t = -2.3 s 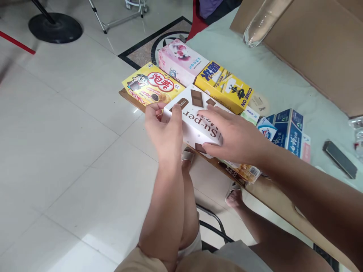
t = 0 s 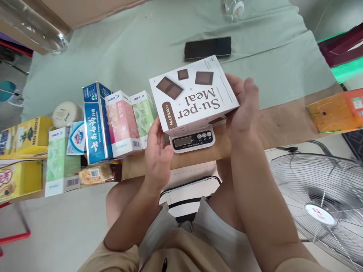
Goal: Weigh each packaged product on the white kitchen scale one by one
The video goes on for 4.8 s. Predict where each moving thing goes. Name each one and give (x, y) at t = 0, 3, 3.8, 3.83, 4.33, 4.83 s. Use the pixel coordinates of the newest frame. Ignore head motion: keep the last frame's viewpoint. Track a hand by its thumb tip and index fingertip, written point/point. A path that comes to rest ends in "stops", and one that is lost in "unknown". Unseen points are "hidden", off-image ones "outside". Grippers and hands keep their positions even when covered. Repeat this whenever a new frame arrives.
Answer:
white Super Meal box: (193, 94) (343, 57) (273, 86) stops
yellow COME ON water box: (24, 138) (24, 138) (24, 138) (24, 138) (24, 138) (35, 149)
left hand: (173, 142)/(166, 117) (326, 65)/(312, 64) (111, 169)/(118, 174) (93, 171)/(102, 176) (27, 177)/(31, 173) outside/(14, 168)
right hand: (246, 80)/(219, 74) outside (222, 119)/(211, 123) (200, 122)/(190, 125) (61, 180)/(59, 175) (52, 159)/(24, 135)

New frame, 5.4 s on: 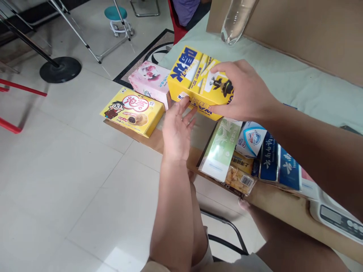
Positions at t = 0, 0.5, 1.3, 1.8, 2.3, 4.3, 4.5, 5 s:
yellow COME ON water box: (201, 82) (273, 116) outside outside outside outside outside outside

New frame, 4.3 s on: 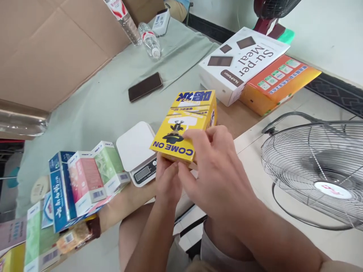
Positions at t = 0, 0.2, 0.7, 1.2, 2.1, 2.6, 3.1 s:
yellow COME ON water box: (186, 125) (194, 126) (193, 126) (196, 123) (192, 123) (209, 129) (230, 120)
left hand: (183, 157)/(173, 143) (183, 153)/(176, 139) (171, 149)/(175, 142) (182, 154)/(182, 142) (182, 144)/(182, 142) (194, 156)/(185, 153) (217, 136)/(210, 135)
right hand: (186, 158)/(183, 138) (186, 155)/(196, 140) (190, 143)/(199, 121) (198, 137)/(202, 117) (187, 155)/(193, 145) (207, 147)/(215, 132) (226, 133)/(233, 121)

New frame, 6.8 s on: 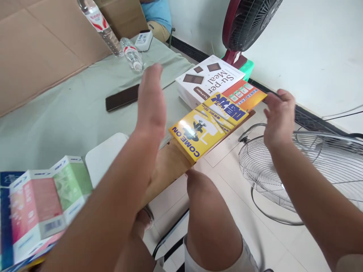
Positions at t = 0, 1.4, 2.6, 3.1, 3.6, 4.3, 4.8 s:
yellow cartoon puff snack box: hidden hidden hidden outside hidden outside (72, 166)
left hand: (161, 67)/(168, 72) outside outside unknown

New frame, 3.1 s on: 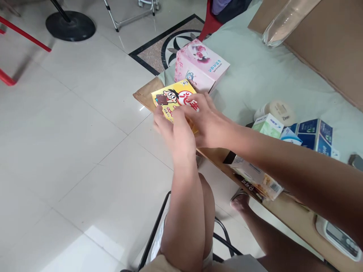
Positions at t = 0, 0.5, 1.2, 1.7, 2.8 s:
yellow cartoon puff snack box: (176, 104) hidden outside outside outside
right hand: (186, 138)/(176, 112) (254, 129)/(215, 106) outside outside outside

